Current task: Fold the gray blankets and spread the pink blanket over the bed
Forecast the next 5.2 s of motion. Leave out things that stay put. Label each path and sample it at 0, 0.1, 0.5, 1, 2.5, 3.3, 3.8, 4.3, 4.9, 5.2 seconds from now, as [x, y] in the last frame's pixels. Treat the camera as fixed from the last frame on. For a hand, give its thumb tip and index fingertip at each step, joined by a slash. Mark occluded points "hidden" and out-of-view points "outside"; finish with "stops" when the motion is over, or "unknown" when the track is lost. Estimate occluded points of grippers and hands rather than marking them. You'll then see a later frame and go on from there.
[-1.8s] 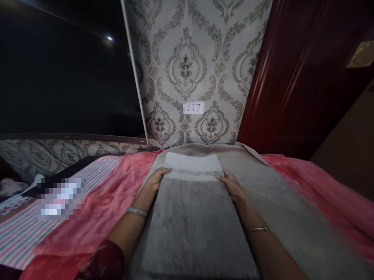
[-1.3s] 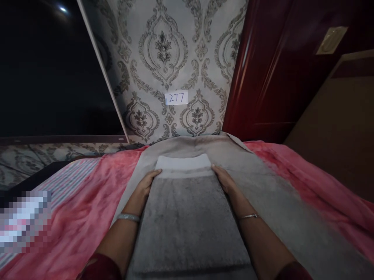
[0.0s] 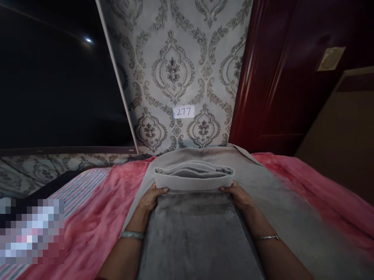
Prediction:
left hand: [169, 190]/[170, 180] [169, 190]/[170, 180] [171, 182]/[173, 179] [172, 185]/[172, 179] [173, 187]/[169, 173] [171, 184]/[166, 174] [191, 203]/[194, 191] [192, 203]/[192, 192] [204, 261]/[212, 227] outside/[214, 261]
right hand: [219, 189]/[216, 182] [219, 189]/[216, 182] [217, 179]/[213, 182] [215, 182]/[213, 183] [216, 183]/[212, 181] [217, 183]/[213, 178] [200, 197]/[194, 185] [202, 235]/[192, 209] [201, 207]/[192, 195] [195, 208]/[188, 194]

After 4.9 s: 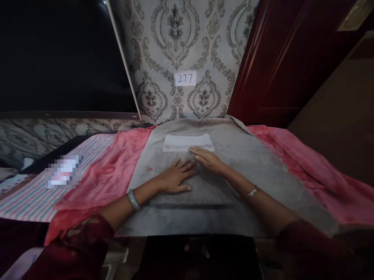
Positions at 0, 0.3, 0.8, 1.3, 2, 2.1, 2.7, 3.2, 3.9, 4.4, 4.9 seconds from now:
left hand: [192, 189]/[200, 171] [187, 209]/[199, 189] [177, 191]/[187, 183] [180, 172]/[185, 166] [202, 154]/[206, 150] [202, 154]/[206, 150] [178, 165]/[176, 154] [154, 179]/[158, 174] [163, 179]/[166, 171] [155, 190]/[155, 166] [165, 181]/[168, 171]
right hand: [193, 158]/[186, 152] [188, 162]/[183, 154] [188, 163]/[183, 154] [199, 205]/[187, 190] [202, 203]/[192, 184] [204, 222]/[193, 196] [231, 175]/[230, 163] [227, 178]/[221, 169] [223, 177]/[216, 171] [228, 188]/[226, 168] [223, 193]/[216, 176]

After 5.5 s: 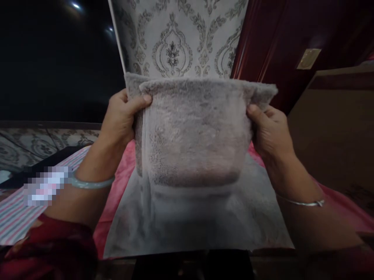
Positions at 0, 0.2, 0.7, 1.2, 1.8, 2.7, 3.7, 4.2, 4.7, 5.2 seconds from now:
folded gray fleece blanket with pale border: [194, 154] [191, 178] [187, 192] stops
left hand: [153, 99]/[148, 96] [162, 122]/[160, 125] [160, 157]/[157, 157] [162, 162]/[160, 163] [167, 160]/[163, 162] [166, 153]/[163, 160] [181, 166]/[178, 158] [180, 187]/[180, 171] [176, 190]/[179, 175] [167, 189]/[172, 177]
right hand: [245, 108]/[242, 113] [217, 126]/[215, 132] [208, 161]/[205, 160] [204, 167]/[206, 160] [204, 167]/[205, 159] [191, 160]/[195, 150] [189, 165]/[192, 158] [190, 183]/[191, 169] [193, 187]/[192, 173] [194, 188]/[193, 174]

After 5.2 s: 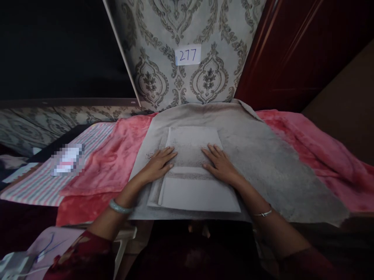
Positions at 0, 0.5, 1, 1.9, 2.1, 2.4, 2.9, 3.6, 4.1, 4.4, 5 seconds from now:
left hand: [173, 164]/[179, 153] [185, 162]/[186, 149] [185, 169]/[185, 168] [182, 165]/[178, 141] [183, 167]/[173, 140] [183, 168]/[173, 142] [181, 163]/[174, 142] [207, 192]/[223, 176] [208, 190]/[220, 175] [197, 197]/[208, 187] [183, 214]/[195, 188]
right hand: [202, 163]/[201, 149] [195, 161]/[191, 148] [186, 147]/[181, 138] [174, 157]/[166, 147] [170, 143]/[166, 136] [171, 135]/[169, 130] [190, 143]/[185, 134] [200, 138]/[197, 131] [201, 133]/[200, 127] [190, 147]/[184, 139] [171, 145]/[168, 137]

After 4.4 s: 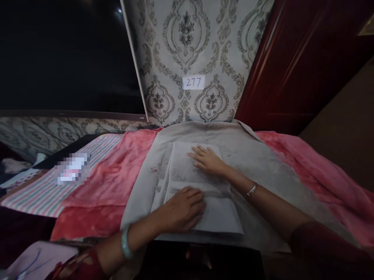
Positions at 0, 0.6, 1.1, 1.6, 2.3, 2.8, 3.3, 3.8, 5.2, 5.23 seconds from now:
left hand: [199, 217]/[211, 207] [184, 235]/[197, 207] [185, 233]/[197, 206] [172, 229]/[181, 215] [160, 212]/[171, 199] [187, 179]/[191, 167] [172, 171]/[182, 167] [153, 183]/[173, 181] [158, 181]/[175, 174] [157, 180]/[175, 174]
right hand: [193, 163]/[188, 154] [175, 160]/[172, 152] [177, 152]/[176, 144] [177, 200]/[167, 185] [173, 214]/[163, 191] [169, 250]/[159, 215] [244, 204]/[236, 188] [240, 205]/[223, 191] [218, 195]/[214, 180] [218, 195]/[214, 179]

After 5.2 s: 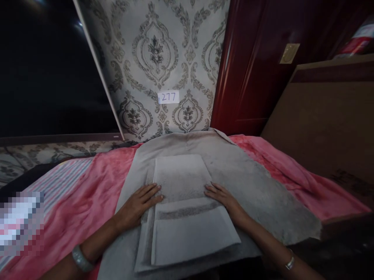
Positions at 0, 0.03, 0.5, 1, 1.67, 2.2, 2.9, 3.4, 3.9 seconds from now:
folded gray fleece blanket with pale border: [184, 201] [184, 201] [186, 181] [320, 162] outside outside stops
right hand: [210, 209]/[204, 194] [210, 209]/[203, 193] [219, 185]/[207, 179] unknown

